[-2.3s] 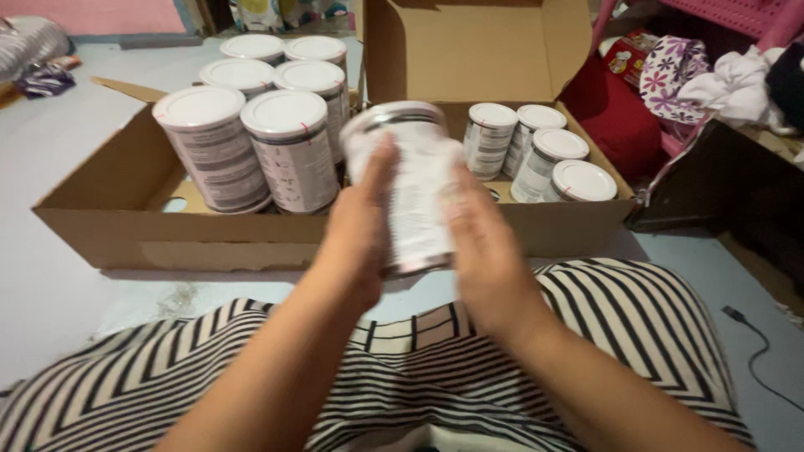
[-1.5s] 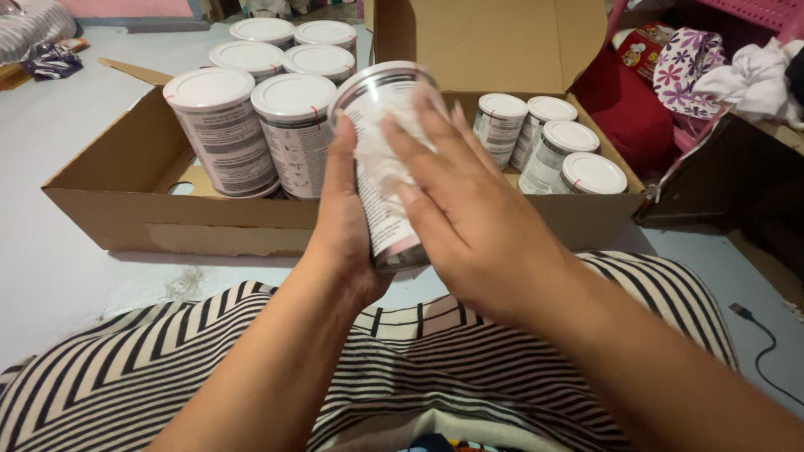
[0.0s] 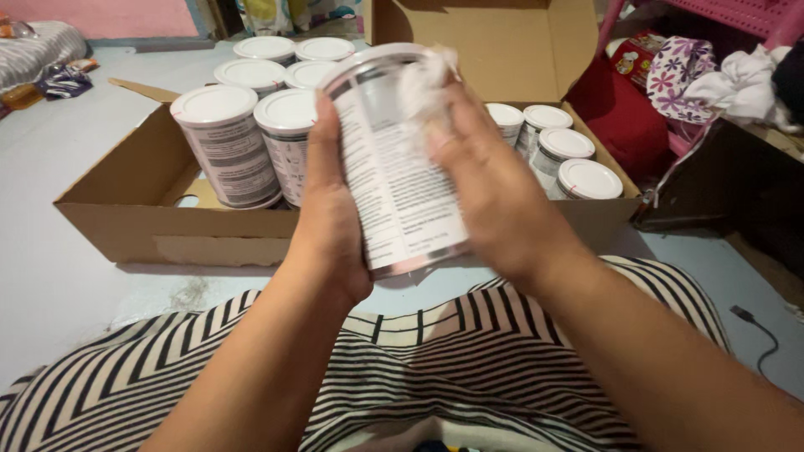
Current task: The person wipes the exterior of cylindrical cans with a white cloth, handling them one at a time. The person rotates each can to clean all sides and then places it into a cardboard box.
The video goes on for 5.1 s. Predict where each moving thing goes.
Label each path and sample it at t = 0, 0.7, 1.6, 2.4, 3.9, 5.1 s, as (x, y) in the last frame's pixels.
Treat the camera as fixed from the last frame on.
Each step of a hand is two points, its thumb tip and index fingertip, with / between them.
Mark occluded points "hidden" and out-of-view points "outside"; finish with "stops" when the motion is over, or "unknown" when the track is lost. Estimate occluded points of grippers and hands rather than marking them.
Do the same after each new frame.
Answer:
white-lidded formula can: (402, 163) (405, 166) (399, 159) (400, 153) (418, 122) (440, 145)
white wiping cloth: (427, 90) (421, 83) (444, 132) (446, 122) (468, 86) (484, 116)
left hand: (315, 102)/(406, 102) (320, 121)/(407, 112) (356, 107)/(425, 126) (330, 113)/(424, 119) (342, 66)/(423, 79) (369, 92)/(408, 129)
right hand: (436, 135)/(418, 90) (426, 130)/(406, 70) (448, 171)/(431, 128) (453, 175)/(427, 125) (473, 95)/(422, 102) (498, 132)/(450, 131)

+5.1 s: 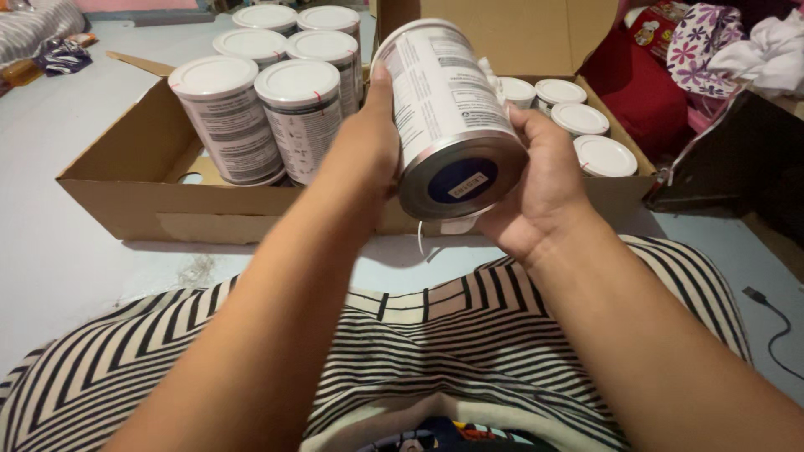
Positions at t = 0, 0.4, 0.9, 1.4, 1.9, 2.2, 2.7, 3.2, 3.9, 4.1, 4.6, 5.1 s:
white-lidded formula can: (446, 119) (398, 107) (409, 92) (430, 103) (453, 109) (449, 108) (422, 91) (405, 90) (410, 106) (389, 116) (414, 113) (422, 93)
white wiping cloth: (494, 88) (422, 52) (455, 44) (448, 13) (505, 63) (502, 53) (455, 7) (463, 28) (463, 84) (424, 80) (442, 43) (488, 73)
left hand: (373, 62)/(412, 104) (370, 34)/(426, 59) (334, 22)/(424, 39) (358, 35)/(440, 45) (381, 40)/(396, 88) (403, 48)/(423, 95) (347, 4)/(427, 17) (349, 20)/(418, 30) (324, 34)/(404, 44) (350, 57)/(401, 77) (357, 42)/(420, 50) (336, 1)/(426, 31)
right hand: (508, 105)/(457, 105) (417, 107)/(406, 38) (470, 67)/(437, 39) (459, 41)/outside (515, 85)/(455, 84) (503, 76)/(477, 53) (464, 39)/(424, 6) (443, 84)/(437, 20) (483, 101)/(439, 101) (409, 147)/(400, 89) (446, 88)/(420, 38) (507, 106)/(442, 104)

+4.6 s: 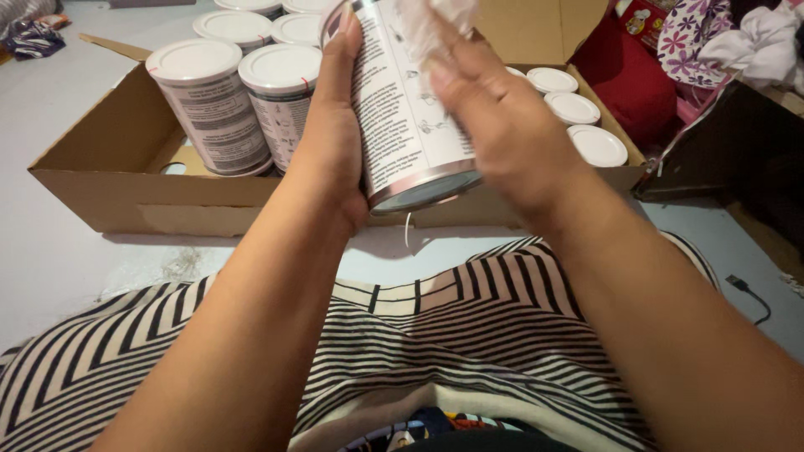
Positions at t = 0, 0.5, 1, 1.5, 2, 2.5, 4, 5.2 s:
white-lidded formula can: (404, 100) (413, 79) (434, 85) (416, 80) (383, 84) (405, 66) (403, 77) (449, 75)
white wiping cloth: (433, 25) (481, 58) (507, 60) outside (392, 27) (476, 37) (419, 3) (461, 217)
left hand: (344, 23)/(410, 34) outside/(417, 14) (416, 25)/(409, 74) outside (323, 3)/outside outside (325, 2)/(430, 12) (394, 10)/(413, 57)
right hand: (438, 73)/(411, 20) (500, 93)/(433, 90) (501, 89)/(466, 79) (462, 10)/outside (397, 88)/outside (493, 45)/(427, 53) (441, 27)/outside (516, 104)/(465, 96)

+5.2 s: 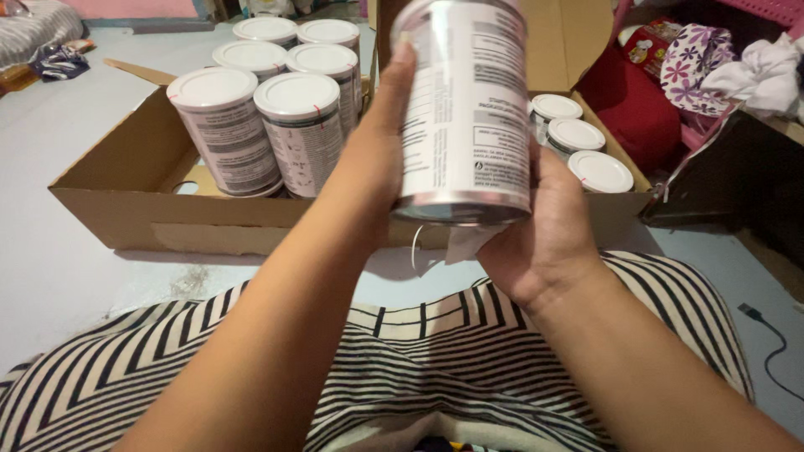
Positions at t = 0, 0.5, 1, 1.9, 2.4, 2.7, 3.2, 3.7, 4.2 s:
white-lidded formula can: (462, 107) (430, 98) (443, 98) (437, 109) (398, 133) (394, 127) (405, 126) (418, 134) (406, 129)
white wiping cloth: (471, 241) (473, 78) (513, 60) (503, 89) (455, 79) (389, 111) (432, 101) (466, 66) (432, 131)
left hand: (413, 50)/(428, 89) (425, 41)/(436, 88) (372, 17)/(444, 36) (367, 59)/(445, 78) (347, 115)/(424, 75) (321, 127)/(408, 54) (363, 103)/(454, 65) (392, 97)/(454, 74) (332, 124)/(440, 95)
right hand: (525, 135)/(477, 126) (473, 126)/(473, 65) (526, 70)/(465, 45) (506, 103)/(442, 106) (462, 123)/(470, 54) (385, 193)/(398, 91) (423, 162)/(436, 54) outside (430, 203)/(425, 102)

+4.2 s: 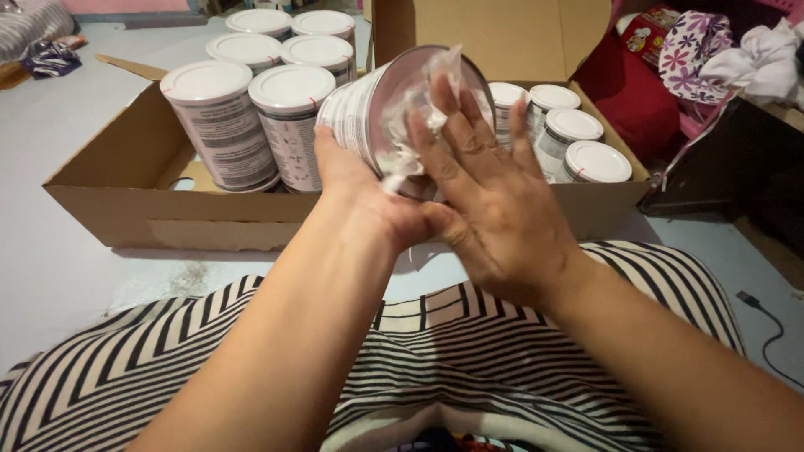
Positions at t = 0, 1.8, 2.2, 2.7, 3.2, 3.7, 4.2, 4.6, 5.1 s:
white-lidded formula can: (396, 122) (268, 29) (277, 54) (285, 54) stops
white wiping cloth: (421, 123) (471, 150) (485, 155) (489, 150) (480, 152) (472, 152) (471, 148) (480, 161) (572, 92)
white-lidded formula can: hidden (393, 113) (393, 113) (393, 113) (393, 113) (399, 89) (395, 74) (430, 83) (511, 81)
left hand: (320, 119)/(429, 87) outside (277, 8)/(257, 7) (287, 13)/outside (416, 122)/(389, 71) (414, 89)/(368, 63) (412, 91)/(382, 62) (436, 89)/(386, 51) (505, 147)/(405, 43)
right hand: (420, 196)/(412, 94) (495, 182)/(477, 140) (506, 183)/(485, 137) (505, 170)/(491, 130) (495, 149)/(483, 139) (487, 148)/(467, 139) (488, 143)/(468, 135) (498, 155)/(479, 148) (586, 71)/(573, 66)

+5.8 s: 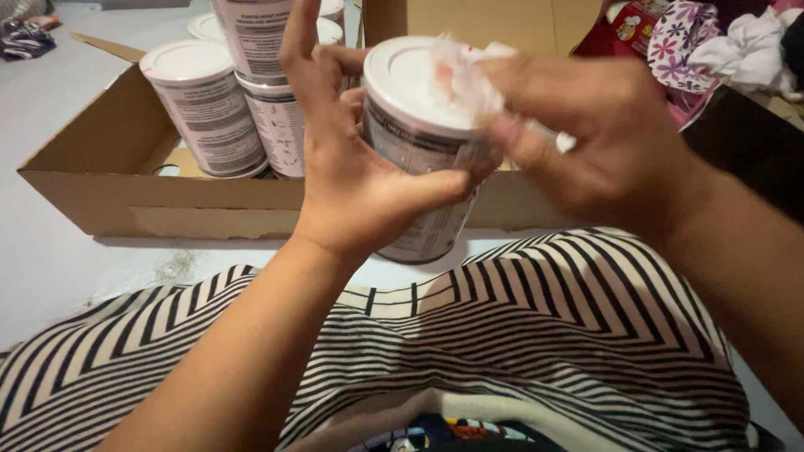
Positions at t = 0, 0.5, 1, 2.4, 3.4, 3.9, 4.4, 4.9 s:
white wiping cloth: (471, 82) (486, 114) (369, 152) (455, 245) (475, 52) (390, 74) (486, 102) (462, 84)
white-lidded formula can: (425, 151) (399, 157) (403, 116) (428, 120) (400, 89) (404, 109) (415, 107) (425, 92)
left hand: (475, 169)/(312, 10) (437, 146)/(292, 29) (352, 95)/(403, 87) (376, 52)/(402, 94) (329, 54)/(410, 56) (346, 74)/(410, 67) (358, 72)/(422, 84) (413, 67)/(422, 110)
right hand: (480, 125)/(453, 86) (504, 111)/(470, 80) (375, 215)/(363, 131) (484, 131)/(430, 139) (417, 104)/(400, 60) (387, 130)/(401, 11) (453, 114)/(415, 125) (422, 136)/(454, 85)

